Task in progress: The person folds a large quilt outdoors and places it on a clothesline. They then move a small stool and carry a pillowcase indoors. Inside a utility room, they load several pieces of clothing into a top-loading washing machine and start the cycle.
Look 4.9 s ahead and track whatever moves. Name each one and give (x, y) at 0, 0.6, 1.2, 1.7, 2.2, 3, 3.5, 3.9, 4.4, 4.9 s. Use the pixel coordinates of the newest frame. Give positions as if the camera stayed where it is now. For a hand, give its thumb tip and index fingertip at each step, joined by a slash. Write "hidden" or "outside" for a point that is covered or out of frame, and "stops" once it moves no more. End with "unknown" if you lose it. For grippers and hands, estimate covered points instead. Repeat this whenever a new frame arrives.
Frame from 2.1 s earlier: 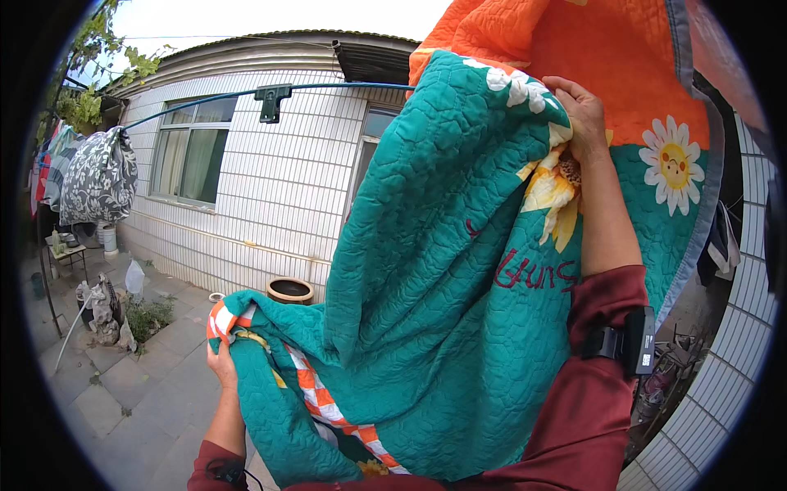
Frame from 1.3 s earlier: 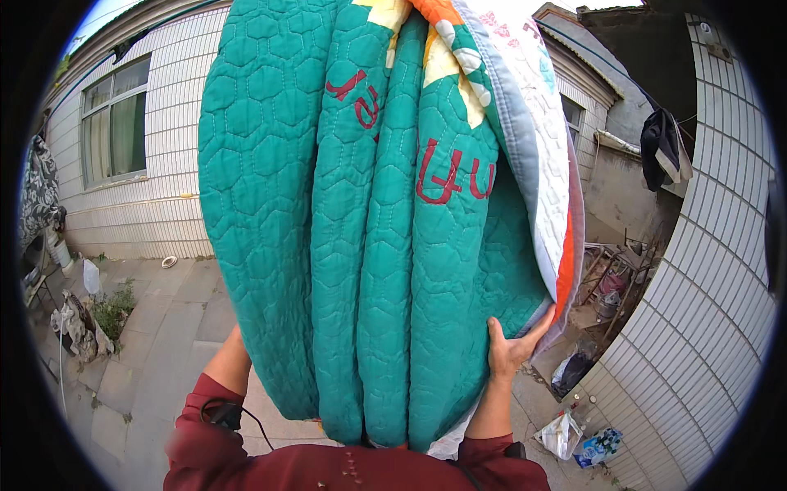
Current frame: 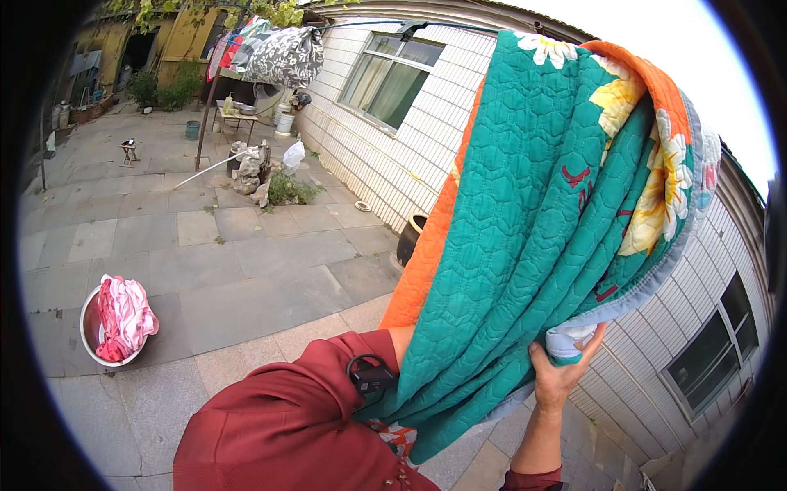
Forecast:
green and orange sunflower quilt: (547, 233) (563, 248) (629, 280) (579, 289) (540, 330) (591, 338) (598, 307) (599, 308) (568, 276) (605, 306)
dark green clothesline clip: (409, 28) (409, 28) (409, 28) (409, 28) (409, 28) (409, 28) (409, 28) (396, 31) (344, 29) hidden
left hand: (445, 306)/(447, 287) (474, 266)/(478, 251) (535, 270)/(537, 254) (540, 265)/(551, 256) (497, 265)/(510, 232) (477, 173)/(478, 134) (484, 183)/(492, 129) (429, 39)/(432, 22) (383, 34)/(382, 20) (489, 156)/(499, 122)
right hand: (540, 352)/(601, 322) (717, 249)/(732, 234) unknown

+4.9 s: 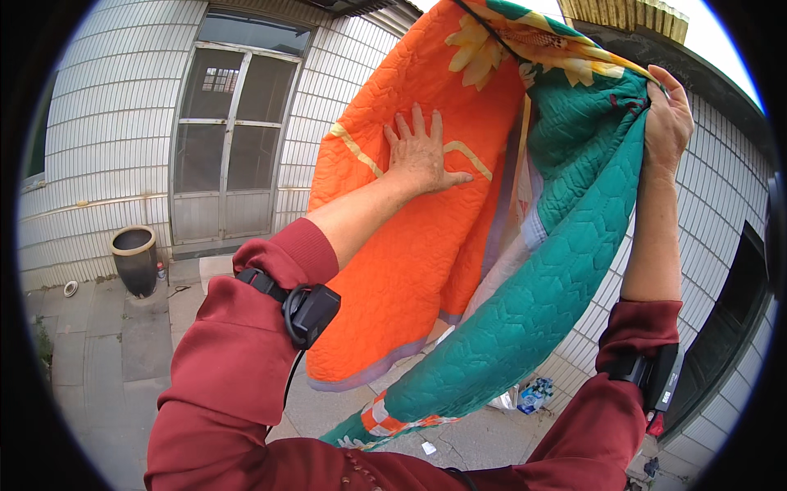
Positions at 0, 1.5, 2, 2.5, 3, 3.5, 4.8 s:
green and orange sunflower quilt: (492, 196) (396, 198) (368, 159) (223, 233) (294, 274) (308, 329) (490, 219)
left hand: (455, 168)/(433, 114) (288, 63)/(298, 43) outside (96, 78)/(111, 77) (188, 477)/(186, 479) (290, 420)/(279, 423) (527, 274)/(522, 269)
right hand: (654, 79)/(651, 67) (376, 137)/(401, 115) outside unknown

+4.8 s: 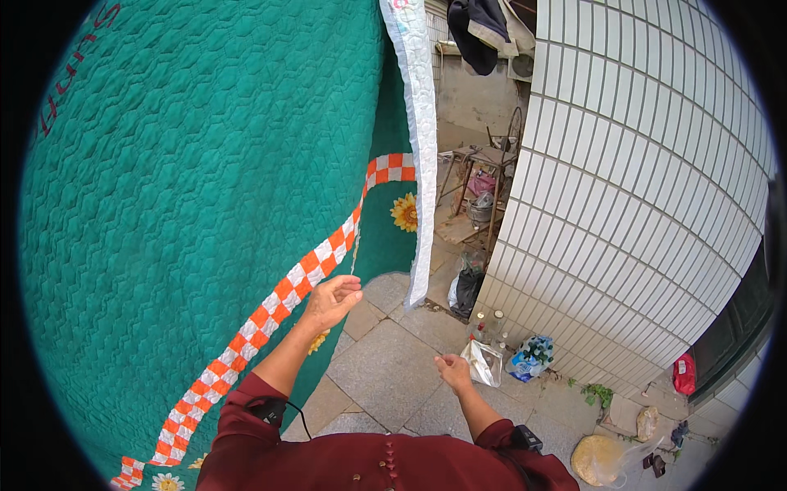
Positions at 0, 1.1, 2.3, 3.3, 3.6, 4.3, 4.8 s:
green and orange sunflower quilt: (215, 209) (254, 142) (242, 65) (267, 105) (220, 152) (104, 250) (104, 250)
left hand: (359, 295)/(356, 281) (432, 18)/(427, 18) outside (446, 80)/(449, 64) (446, 130)/(446, 112) (462, 338)/(457, 343) (472, 388)/(467, 394)
right hand: (437, 359)/(441, 359) (417, 11)/(404, 14) outside (408, 23)/(401, 19) (415, 13)/(418, 18) (420, 71)/(419, 60) (367, 144)/(367, 120)

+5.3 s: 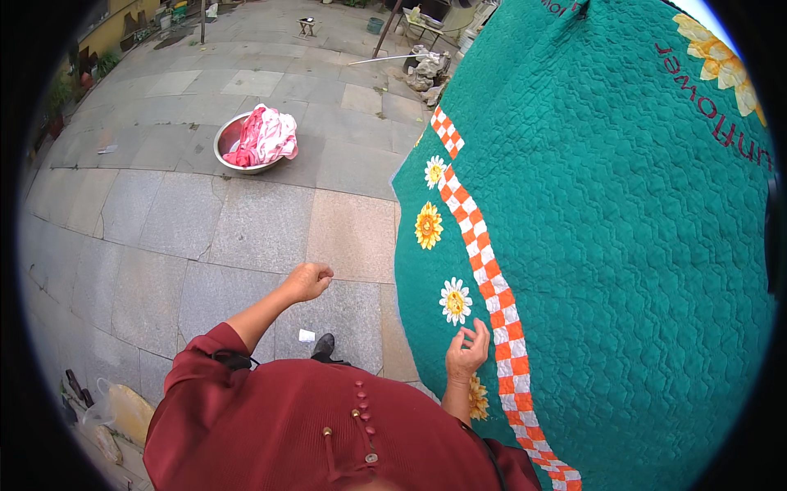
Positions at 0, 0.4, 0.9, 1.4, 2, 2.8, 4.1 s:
left hand: (327, 280)/(327, 275) (324, 159)/(326, 157) (330, 65)/(332, 66) (335, 56)/(336, 58) (331, 48)/(331, 51) (356, 50)/(355, 52) (527, 119)/(526, 120)
right hand: (463, 332)/(476, 319) (435, 178)/(443, 171) (380, 95)/(383, 97) (391, 69)/(392, 71) (396, 51)/(397, 53) (421, 92)/(422, 96) (488, 137)/(483, 137)

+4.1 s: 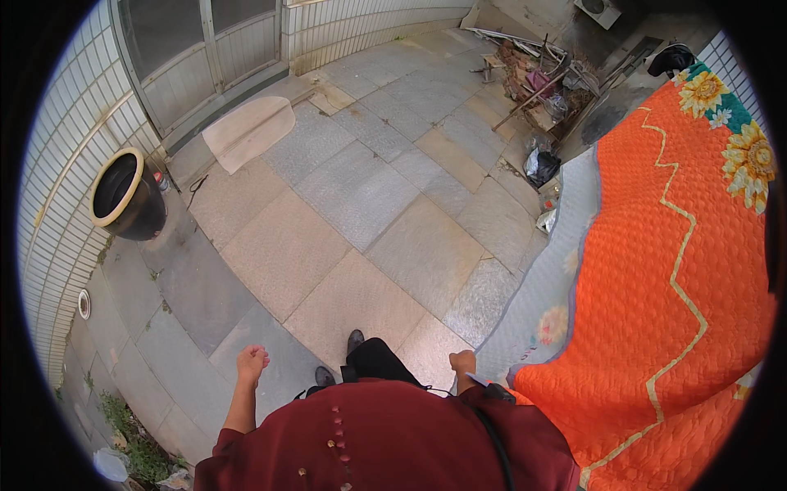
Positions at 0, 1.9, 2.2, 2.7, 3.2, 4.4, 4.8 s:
left hand: (264, 351)/(265, 349) (389, 6)/(387, 7) outside (471, 2)/(471, 4) (487, 12)/(486, 13) (505, 27)/(502, 27) (514, 24)/(510, 25)
right hand: (454, 356)/(457, 360) (450, 44)/(450, 47) (456, 32)/(455, 34) (486, 41)/(486, 44) (508, 32)/(507, 32) (509, 32)/(506, 32) (515, 29)/(510, 29)

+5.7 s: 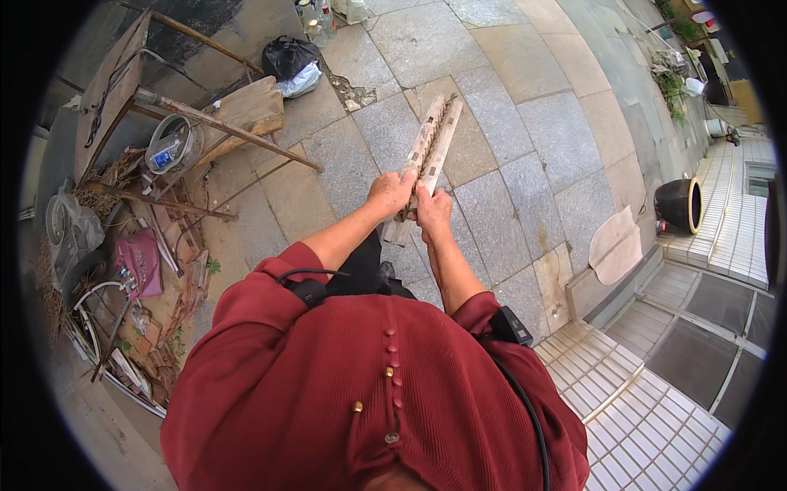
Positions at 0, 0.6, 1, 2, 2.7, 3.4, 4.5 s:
small folding stool with woven seat: (429, 150) (457, 85) (507, 60) (631, 125) (644, 89) (652, 52) outside
left hand: (407, 172)/(391, 184) (446, 32)/(445, 53) (536, 3)/(533, 16) outside outside outside outside
right hand: (429, 184)/(426, 198) (515, 75)/(508, 84) (590, 47)/(587, 52) (661, 99)/(658, 100) (670, 70)/(669, 72) (667, 35)/(667, 37) outside

